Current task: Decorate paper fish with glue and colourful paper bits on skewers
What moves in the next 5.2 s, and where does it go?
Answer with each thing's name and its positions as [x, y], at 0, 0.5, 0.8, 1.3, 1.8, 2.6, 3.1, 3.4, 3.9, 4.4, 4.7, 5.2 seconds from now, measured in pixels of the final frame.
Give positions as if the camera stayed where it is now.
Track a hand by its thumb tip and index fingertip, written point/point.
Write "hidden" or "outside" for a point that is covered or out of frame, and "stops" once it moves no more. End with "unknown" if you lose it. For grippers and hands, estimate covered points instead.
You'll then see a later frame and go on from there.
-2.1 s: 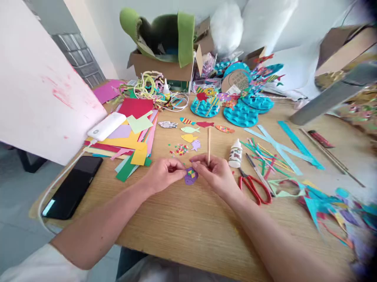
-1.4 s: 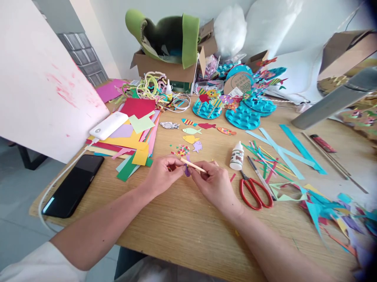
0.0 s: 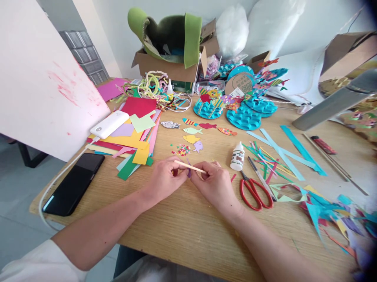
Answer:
purple paper fish: [189, 172] [190, 171] [190, 170] [189, 169] [189, 167] [189, 167] [189, 167] [190, 167] [190, 178] [190, 162] [187, 159] [187, 155]
wooden skewer: [191, 167] [201, 156] [205, 154] [207, 155] [182, 201] [180, 200] [181, 201] [202, 195] [218, 155] [237, 149] [229, 151] [221, 154]
left hand: [187, 170]/[190, 175] [188, 169]/[190, 175] [187, 169]/[189, 174] [187, 168]/[187, 172] [188, 167]/[187, 172] [187, 166]/[187, 172] [187, 166]/[187, 171] [187, 166]/[185, 170] [187, 175]/[187, 177] [192, 171]/[193, 170] [187, 164]/[186, 165] [188, 160]/[185, 164]
right hand: [193, 171]/[190, 173] [191, 170]/[191, 173] [192, 169]/[191, 174] [193, 167]/[192, 173] [194, 173]/[190, 175] [194, 174]/[190, 175] [194, 175]/[190, 173] [200, 166]/[195, 164] [195, 163]/[194, 169] [200, 159]/[201, 163] [195, 163]/[197, 169] [190, 166]/[191, 173]

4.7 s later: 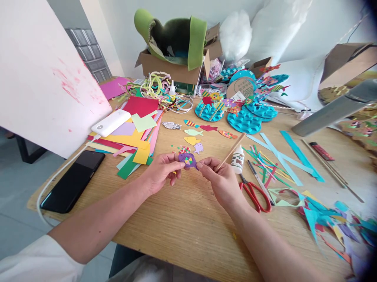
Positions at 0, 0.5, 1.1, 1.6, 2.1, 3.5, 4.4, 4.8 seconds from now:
purple paper fish: [188, 160] [187, 156] [187, 170] [187, 173] stops
wooden skewer: [230, 154] [221, 156] [209, 165] [197, 172] [201, 171] stops
left hand: [188, 165]/[187, 166] [189, 160]/[186, 165] [187, 170]/[187, 175] [186, 174]/[184, 180] [186, 172]/[187, 177] [186, 173]/[187, 178] [187, 174]/[187, 179] [188, 175]/[187, 178]
right hand: [196, 164]/[197, 170] [191, 167]/[191, 174] [193, 168]/[192, 171] [195, 175]/[190, 176] stops

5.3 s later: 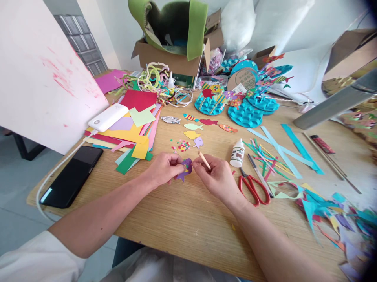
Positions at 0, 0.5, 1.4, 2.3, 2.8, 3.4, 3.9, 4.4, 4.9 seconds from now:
purple paper fish: [186, 168] [187, 170] [189, 177] [184, 176] stops
wooden skewer: [204, 161] [206, 154] [251, 151] [208, 130] [202, 131] [211, 129] [200, 132] [201, 132] [205, 131]
left hand: [187, 168]/[184, 170] [189, 170]/[184, 174] [183, 172]/[188, 169] [198, 202]/[187, 199] [199, 202]/[187, 198] [173, 159]/[174, 152] [171, 158]/[173, 152] [170, 158]/[170, 155] [169, 156]/[170, 154]
right hand: [194, 165]/[193, 170] [189, 169]/[190, 171] [224, 139]/[208, 149] [183, 137]/[182, 143] [180, 140]/[180, 147] [190, 133]/[188, 138] [178, 141]/[178, 147] [181, 140]/[179, 147] [182, 139]/[179, 146]

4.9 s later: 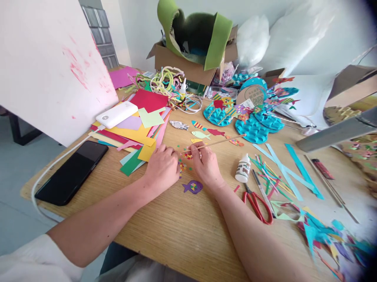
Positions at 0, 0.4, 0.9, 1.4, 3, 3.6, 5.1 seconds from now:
wooden skewer: [217, 143] [227, 132] [239, 176] [236, 176] [214, 136] [243, 171] [233, 170]
left hand: [176, 162]/[176, 160] [175, 162]/[174, 165] [175, 159]/[176, 160] [187, 193]/[181, 198] [189, 194]/[185, 196] unknown
right hand: [192, 147]/[188, 154] [202, 143]/[199, 154] [212, 181]/[209, 192] [208, 181]/[208, 193] [191, 143]/[189, 151] [216, 176]/[211, 186] [208, 177]/[205, 186]

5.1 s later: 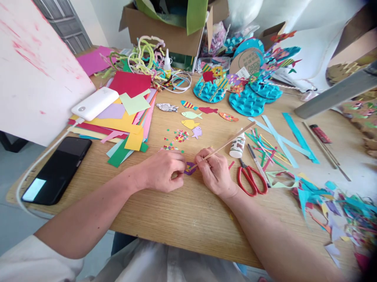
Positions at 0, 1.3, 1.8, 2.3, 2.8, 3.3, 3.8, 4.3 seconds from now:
left hand: [181, 175]/[182, 179] [180, 175]/[181, 180] [181, 176]/[183, 179] [181, 177]/[188, 177] stops

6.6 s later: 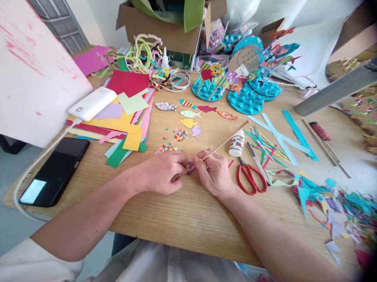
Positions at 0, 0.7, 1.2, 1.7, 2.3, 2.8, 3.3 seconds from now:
purple paper fish: [190, 168] [190, 168] [186, 159] [186, 168] [185, 164] [184, 161] [182, 161]
wooden skewer: [221, 145] [246, 145] [233, 153] [225, 169] [210, 171] [208, 174] [210, 179]
left hand: [179, 178]/[188, 177] [180, 174]/[188, 175] [182, 161]/[189, 164] [186, 165]/[193, 169] [184, 155]/[188, 157] [183, 156]/[187, 140] [179, 160]/[189, 142]
right hand: [197, 158]/[197, 169] [210, 149]/[204, 159] [218, 139]/[209, 146] [197, 146]/[200, 153] [187, 158]/[195, 154] [191, 157]/[192, 156] [186, 159]/[190, 156]

